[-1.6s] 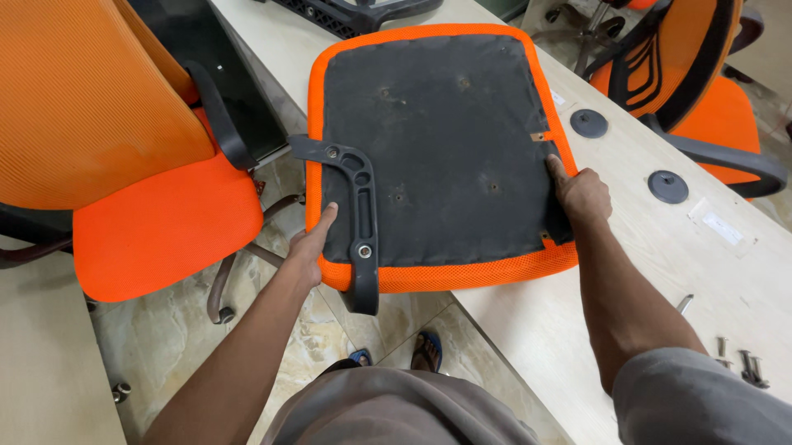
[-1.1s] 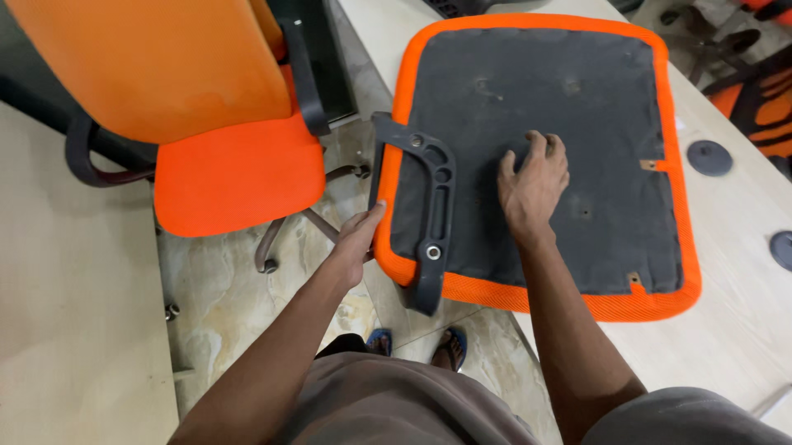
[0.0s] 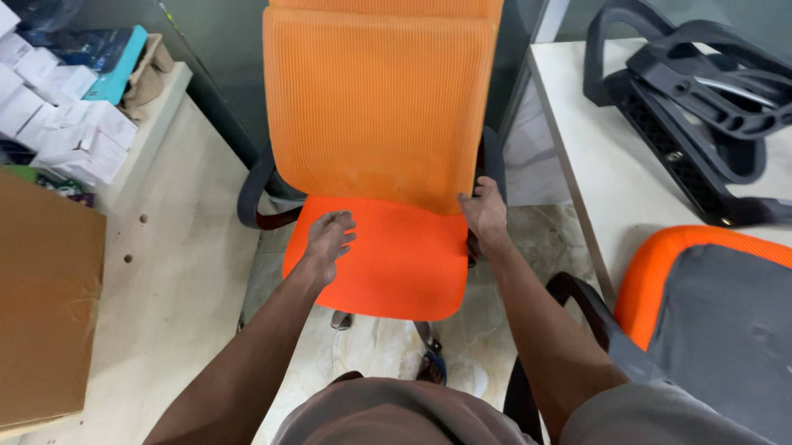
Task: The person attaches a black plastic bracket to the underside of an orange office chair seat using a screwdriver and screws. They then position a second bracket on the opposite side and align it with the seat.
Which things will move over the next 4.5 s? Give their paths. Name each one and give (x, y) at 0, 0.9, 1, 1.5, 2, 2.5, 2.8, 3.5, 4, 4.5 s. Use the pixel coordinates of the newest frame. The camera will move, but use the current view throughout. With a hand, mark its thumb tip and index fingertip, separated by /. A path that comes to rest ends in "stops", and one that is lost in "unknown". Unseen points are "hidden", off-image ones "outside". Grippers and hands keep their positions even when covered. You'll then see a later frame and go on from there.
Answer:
orange mesh chair backrest: (374, 109) (381, 95) (383, 95) (416, 59) (468, 27) (571, 37) (642, 33) (680, 31) (692, 32) (687, 16)
left hand: (350, 217)/(350, 215) (304, 126)/(257, 127) (313, 137)/(284, 124) (335, 65)/(330, 65) outside (486, 9)/(492, 12) (546, 2)/(547, 7) (577, 7)/(577, 8) (579, 53)/(571, 50) (582, 49)/(568, 41)
right hand: (462, 196)/(484, 182) (468, 171)/(467, 167) (464, 176)/(464, 172) (505, 160)/(507, 162) (609, 110)/(604, 121) (738, 66)/(733, 69) outside (742, 130)/(775, 122) (766, 134)/outside (759, 113)/outside

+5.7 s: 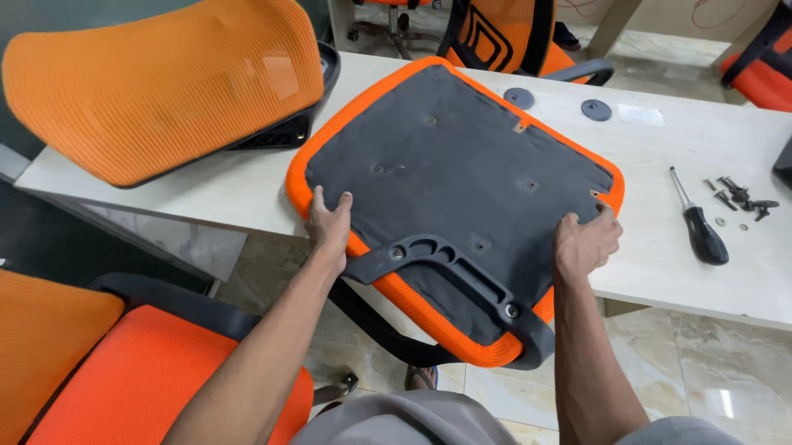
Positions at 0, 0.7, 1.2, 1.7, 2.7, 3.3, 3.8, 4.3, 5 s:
orange chair seat with black underside and attached armrest: (455, 204) (447, 210) (437, 198) (399, 193) (359, 212) (378, 233) (368, 244) (336, 259) (277, 283)
left hand: (348, 197)/(318, 190) (337, 210)/(286, 212) (351, 207)/(308, 195) (347, 249)/(302, 235) (275, 279)/(286, 288) (271, 265)/(282, 279) (257, 262)/(254, 280) (225, 303)/(232, 325) (141, 351)/(148, 372)
right hand: (571, 221)/(602, 209) (565, 223)/(612, 219) (546, 251)/(581, 257) (498, 228)/(552, 225) (477, 206)/(513, 209) (493, 223)/(517, 239) (480, 235)/(496, 244) (449, 228)/(465, 234) (396, 233)/(416, 242)

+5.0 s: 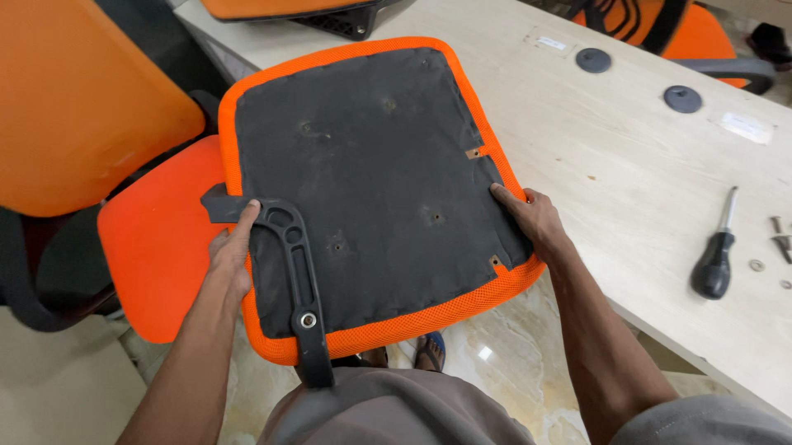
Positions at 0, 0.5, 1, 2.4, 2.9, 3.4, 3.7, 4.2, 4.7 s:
orange chair seat with black underside and attached armrest: (369, 195) (208, 223) (165, 231) (171, 191) (203, 189) (200, 181) (206, 170) (190, 188) (190, 186)
left hand: (258, 202)/(252, 224) (79, 260)/(84, 289) (31, 267)/(50, 290) (38, 230)/(46, 238) (94, 230)/(87, 232) (107, 254)/(102, 278) (107, 248)/(117, 261) (84, 254)/(93, 271) (89, 251)/(76, 262)
right hand: (494, 187)/(506, 205) (327, 176)/(350, 191) (277, 183)/(305, 197) (296, 185)/(303, 195) (328, 190)/(335, 205) (325, 172)/(329, 178) (332, 162)/(337, 165) (320, 212)/(320, 215) (332, 214)/(321, 219)

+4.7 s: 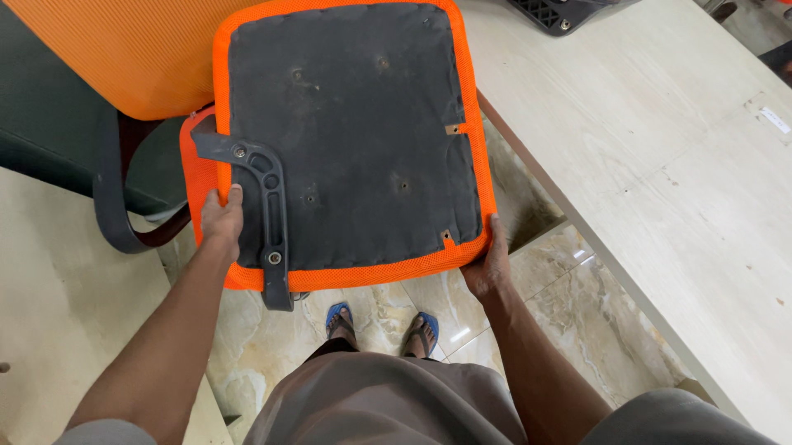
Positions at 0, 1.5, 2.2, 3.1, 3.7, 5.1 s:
orange chair seat with black underside and attached armrest: (349, 142) (445, 171) stops
left hand: (236, 187)/(216, 190) outside outside outside outside outside
right hand: (496, 215)/(471, 211) outside/(706, 416) outside outside outside outside

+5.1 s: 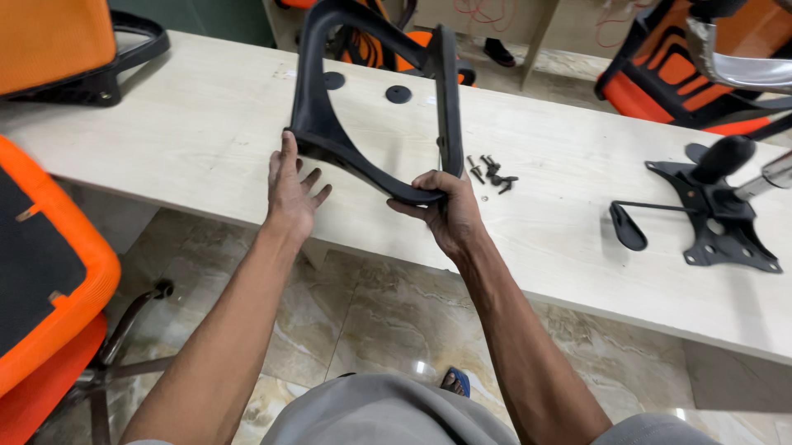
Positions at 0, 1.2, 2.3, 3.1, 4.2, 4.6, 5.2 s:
orange chair seat with black underside and attached armrest: (43, 266) (43, 266) outside outside outside outside outside
black plastic armrest bracket: (377, 105) (89, 320) (25, 252) outside outside outside outside
left hand: (287, 137)/(280, 148) (126, 381)/(158, 360) outside/(25, 325) outside outside outside outside
right hand: (425, 181)/(422, 177) (26, 322)/(22, 330) (11, 299)/(26, 274) outside outside outside outside

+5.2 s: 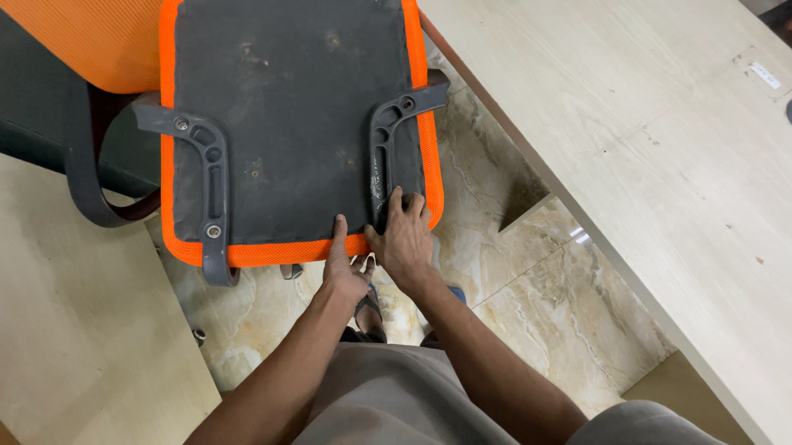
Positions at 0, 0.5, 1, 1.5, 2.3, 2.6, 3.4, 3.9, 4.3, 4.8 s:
orange chair seat with black underside and attached armrest: (297, 124) (309, 124) (308, 126) (298, 125) (312, 116) (319, 94) (349, 42) (333, 45) (323, 71) (332, 81)
black plastic armrest bracket: (386, 146) (392, 147) (398, 148) (393, 148) (408, 159) (401, 161) (391, 162) (392, 166) (384, 165) (386, 160)
left hand: (340, 217)/(350, 234) (340, 218)/(348, 230) (339, 218)/(349, 232) (338, 218)/(350, 236) (374, 193)/(372, 199) (399, 126)/(390, 110) (390, 133)/(382, 124) (389, 133)/(381, 125) (378, 137)/(368, 120) (376, 204)/(364, 180)
right hand: (367, 230)/(402, 186) (381, 256)/(413, 242) (379, 252)/(419, 209) (405, 229)/(446, 208) (426, 207)/(431, 210) (418, 211)/(421, 215) (418, 203)/(418, 215) (420, 203)/(421, 214) (435, 201)/(422, 215) (437, 200)/(425, 212)

